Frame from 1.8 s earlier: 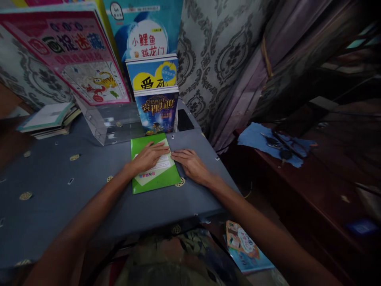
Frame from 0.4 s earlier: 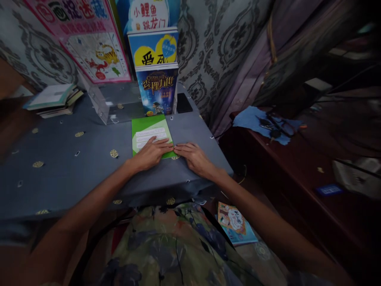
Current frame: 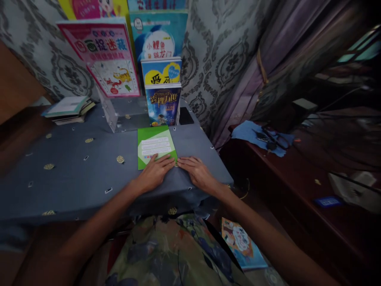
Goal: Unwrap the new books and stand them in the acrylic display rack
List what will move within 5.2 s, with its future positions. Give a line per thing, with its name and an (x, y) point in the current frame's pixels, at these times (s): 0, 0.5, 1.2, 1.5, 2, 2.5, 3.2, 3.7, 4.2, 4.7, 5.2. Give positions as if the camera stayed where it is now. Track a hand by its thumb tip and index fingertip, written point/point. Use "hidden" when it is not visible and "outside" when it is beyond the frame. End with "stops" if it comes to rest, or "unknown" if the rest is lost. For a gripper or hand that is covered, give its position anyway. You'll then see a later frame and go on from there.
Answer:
green picture book: (156, 147) (154, 148) (150, 147) (151, 147) (151, 146) (155, 149) (157, 107) (157, 150) (159, 148) stops
left hand: (163, 170)/(176, 164) (151, 178)/(163, 167) (136, 176)/(142, 166) (130, 176)/(135, 168) (132, 167)/(134, 164) unknown
right hand: (188, 170)/(173, 164) (183, 171)/(169, 167) (151, 176)/(137, 170) (142, 178)/(128, 171) (168, 175)/(157, 168) (169, 150)/(165, 145) (183, 113)/(183, 108) (178, 150)/(171, 148) (174, 144)/(170, 138) (173, 142)/(168, 136) (152, 136)/(145, 129)

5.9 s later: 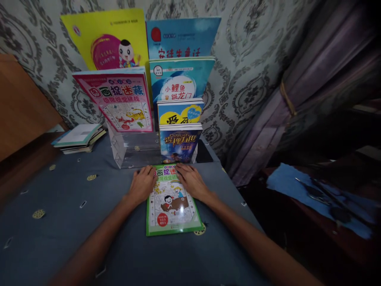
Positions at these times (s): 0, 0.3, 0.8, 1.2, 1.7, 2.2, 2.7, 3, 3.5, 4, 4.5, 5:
left hand: (155, 176)/(157, 170) (161, 174)/(162, 173) (170, 172)/(173, 171) (175, 170)/(182, 165) (182, 174)/(184, 168) (182, 180)/(186, 175) (184, 189)/(188, 184) (186, 200)/(191, 193) (190, 220)/(194, 212) (193, 252)/(199, 232) (159, 264)/(165, 238) (147, 251)/(150, 231)
right hand: (177, 174)/(172, 168) (178, 175)/(173, 168) (181, 176)/(174, 169) (183, 176)/(175, 170) (190, 184)/(178, 176) (195, 191)/(180, 181) (200, 201)/(183, 190) (203, 210)/(185, 199) (211, 231)/(190, 219) (213, 252)/(191, 234) (209, 252)/(193, 241) (194, 245)/(182, 234)

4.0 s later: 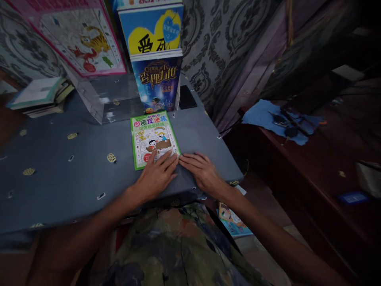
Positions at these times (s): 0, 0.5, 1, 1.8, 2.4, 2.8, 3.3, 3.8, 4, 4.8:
green picture book: (154, 141) (152, 140) (151, 141) (133, 147) (134, 146) (133, 146) (133, 149) (141, 147) (143, 147) (143, 142)
left hand: (176, 172)/(181, 159) (149, 183)/(153, 168) (138, 176)/(140, 165) (161, 140)/(156, 136) (160, 135)/(157, 137) (161, 137)/(158, 137) (153, 139)/(154, 135) (137, 146)/(137, 137) (141, 151)/(140, 143) (159, 164)/(161, 157)
right hand: (191, 170)/(174, 162) (188, 169)/(176, 165) (176, 166)/(166, 161) (173, 115)/(168, 119) (173, 116)/(165, 113) (173, 117)/(164, 114) (165, 132)/(159, 132) (152, 128)/(147, 124) (151, 127)/(146, 121) (160, 143)/(154, 137)

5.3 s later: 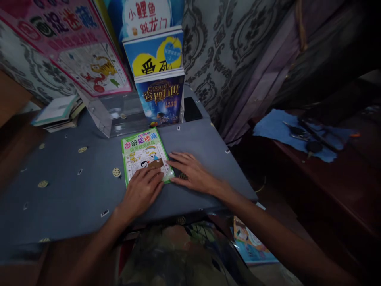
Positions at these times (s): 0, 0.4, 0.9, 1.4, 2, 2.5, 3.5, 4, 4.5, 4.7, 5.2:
green picture book: (146, 157) (147, 159) (146, 162) (149, 164) (151, 163) (150, 163) (134, 157) (113, 139) (109, 136) (94, 117) (27, 64)
left hand: (161, 181)/(164, 174) (167, 167)/(167, 154) (160, 145)/(160, 135) (149, 140)/(153, 135) (143, 139)/(147, 135) (129, 144)/(127, 138) (110, 141)/(114, 129) (89, 138)/(91, 125) (85, 140)/(88, 137) (67, 123)/(69, 122) outside
right hand: (170, 178)/(165, 163) (173, 181)/(166, 174) (171, 176)/(167, 174) (154, 147)/(151, 140) (155, 141)/(150, 133) (156, 143)/(152, 135) (144, 142)/(145, 146) (127, 137)/(128, 139) (132, 134)/(137, 139) (124, 120)/(129, 127) (98, 63)/(51, 34)

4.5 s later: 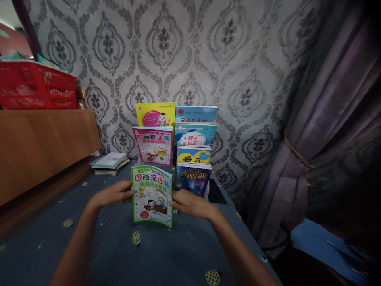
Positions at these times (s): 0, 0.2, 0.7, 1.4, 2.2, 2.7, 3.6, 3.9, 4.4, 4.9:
green picture book: (152, 197) (151, 181) (147, 157) (154, 149) (156, 141) stops
left hand: (137, 195)/(138, 192) (136, 180)/(136, 180) (129, 153)/(132, 146) (137, 147)/(138, 146) (141, 141)/(141, 141) (140, 143)/(139, 143) (140, 137)/(142, 134) (141, 136)/(142, 133) (141, 135)/(142, 133) (140, 140)/(142, 135)
right hand: (169, 202)/(171, 207) (169, 190)/(170, 196) (175, 162)/(164, 152) (170, 155)/(175, 138) (167, 159)/(174, 143) (167, 161)/(172, 144) (172, 132)/(172, 118) (173, 128)/(170, 119) (171, 125)/(164, 123) (171, 127)/(164, 126)

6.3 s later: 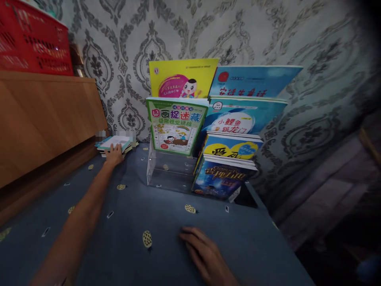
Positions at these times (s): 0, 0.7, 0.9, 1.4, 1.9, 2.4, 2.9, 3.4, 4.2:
white sheet of paper: (117, 143) (115, 144) (115, 144) (114, 149) (111, 168) (119, 190) (123, 205) (172, 241) (199, 248)
left hand: (123, 154)/(121, 144) (112, 155)/(116, 151) (115, 154)/(117, 151) (111, 162)/(119, 154) (112, 184)/(118, 181) (118, 175)/(117, 170) (121, 189)/(119, 183) (152, 220)/(143, 216) (180, 234)/(184, 225)
right hand: (189, 244)/(177, 238) (188, 243)/(177, 237) (189, 242)/(178, 237) (188, 242)/(177, 236) (187, 243)/(176, 238) (187, 243)/(176, 239) (189, 244)/(177, 241) (198, 250)/(185, 241) (188, 245)/(181, 230)

